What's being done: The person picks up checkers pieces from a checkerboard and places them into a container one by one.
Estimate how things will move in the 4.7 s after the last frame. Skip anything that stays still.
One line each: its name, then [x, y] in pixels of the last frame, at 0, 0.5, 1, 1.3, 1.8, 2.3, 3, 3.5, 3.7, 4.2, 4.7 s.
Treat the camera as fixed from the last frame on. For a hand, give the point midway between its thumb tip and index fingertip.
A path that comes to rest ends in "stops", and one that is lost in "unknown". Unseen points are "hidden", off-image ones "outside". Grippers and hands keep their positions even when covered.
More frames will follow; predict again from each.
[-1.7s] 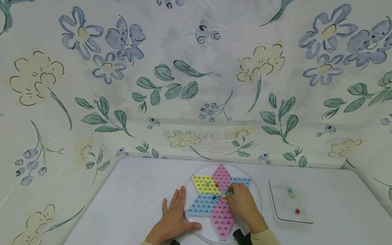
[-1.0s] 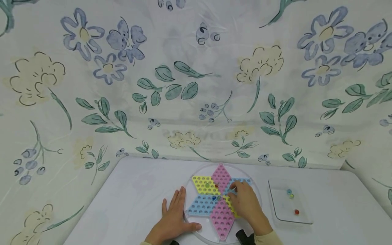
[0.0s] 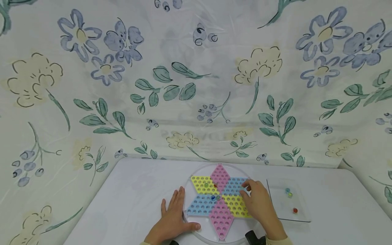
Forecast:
clear glass marble: [241, 189] [250, 187] [257, 186] [261, 184] [268, 185] [271, 185] hidden hidden hidden [294, 208] [294, 208]
right hand: [231, 187] [240, 186] [246, 184] [251, 184] [257, 183] [260, 184] [261, 185] [257, 183] [254, 183] [245, 183] [234, 187]

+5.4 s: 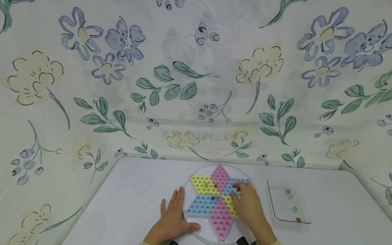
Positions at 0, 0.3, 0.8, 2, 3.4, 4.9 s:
greenish clear glass marble: [218, 199] [218, 199] [218, 199] [218, 198] [221, 194] [237, 190]
right hand: [221, 189] [217, 190] [210, 192] [205, 197] [209, 194] [225, 189]

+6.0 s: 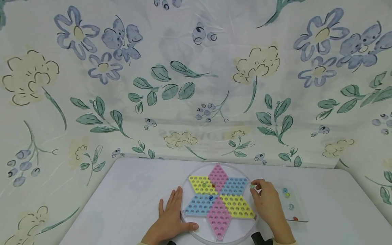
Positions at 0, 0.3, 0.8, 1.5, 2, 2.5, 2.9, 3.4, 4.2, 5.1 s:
greenish clear glass marble: [252, 186] [258, 186] [266, 184] hidden hidden [288, 199] stops
right hand: [241, 185] [247, 184] [255, 182] [259, 185] [253, 183] [244, 184] [234, 184] [222, 185] [206, 190] [200, 195]

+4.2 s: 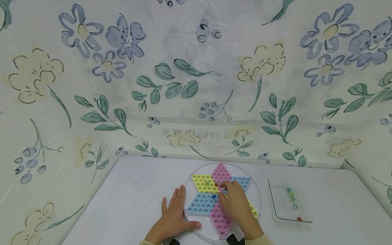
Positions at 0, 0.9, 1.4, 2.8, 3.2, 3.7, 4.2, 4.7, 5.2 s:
dark blue marble: [214, 196] [214, 196] [215, 196] [218, 193] [223, 193] [230, 190] [242, 188] [253, 185] [261, 185]
right hand: [209, 189] [202, 194] [204, 194] [206, 192] [211, 192] [219, 189] [230, 187] [242, 184] [249, 184]

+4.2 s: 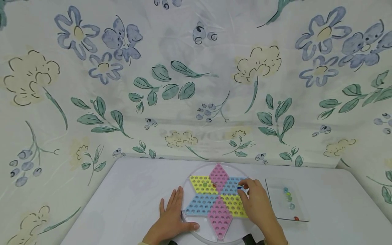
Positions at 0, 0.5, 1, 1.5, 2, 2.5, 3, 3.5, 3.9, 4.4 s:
dark blue marble: [239, 188] [250, 185] [258, 185] [264, 185] [268, 185] [271, 187] [277, 193] [284, 198] [290, 203] [290, 203]
right hand: [228, 187] [239, 184] [246, 184] [253, 184] [257, 184] [260, 185] [258, 185] [249, 184] [241, 184] [231, 182]

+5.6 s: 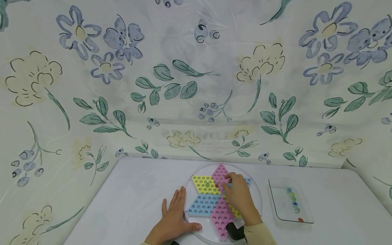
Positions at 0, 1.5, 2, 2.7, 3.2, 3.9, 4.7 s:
red marble: [217, 185] [217, 184] [217, 184] [219, 184] [225, 184] [233, 185] [249, 188]
right hand: [213, 179] [207, 184] [206, 184] [208, 184] [213, 184] [221, 185] [237, 187]

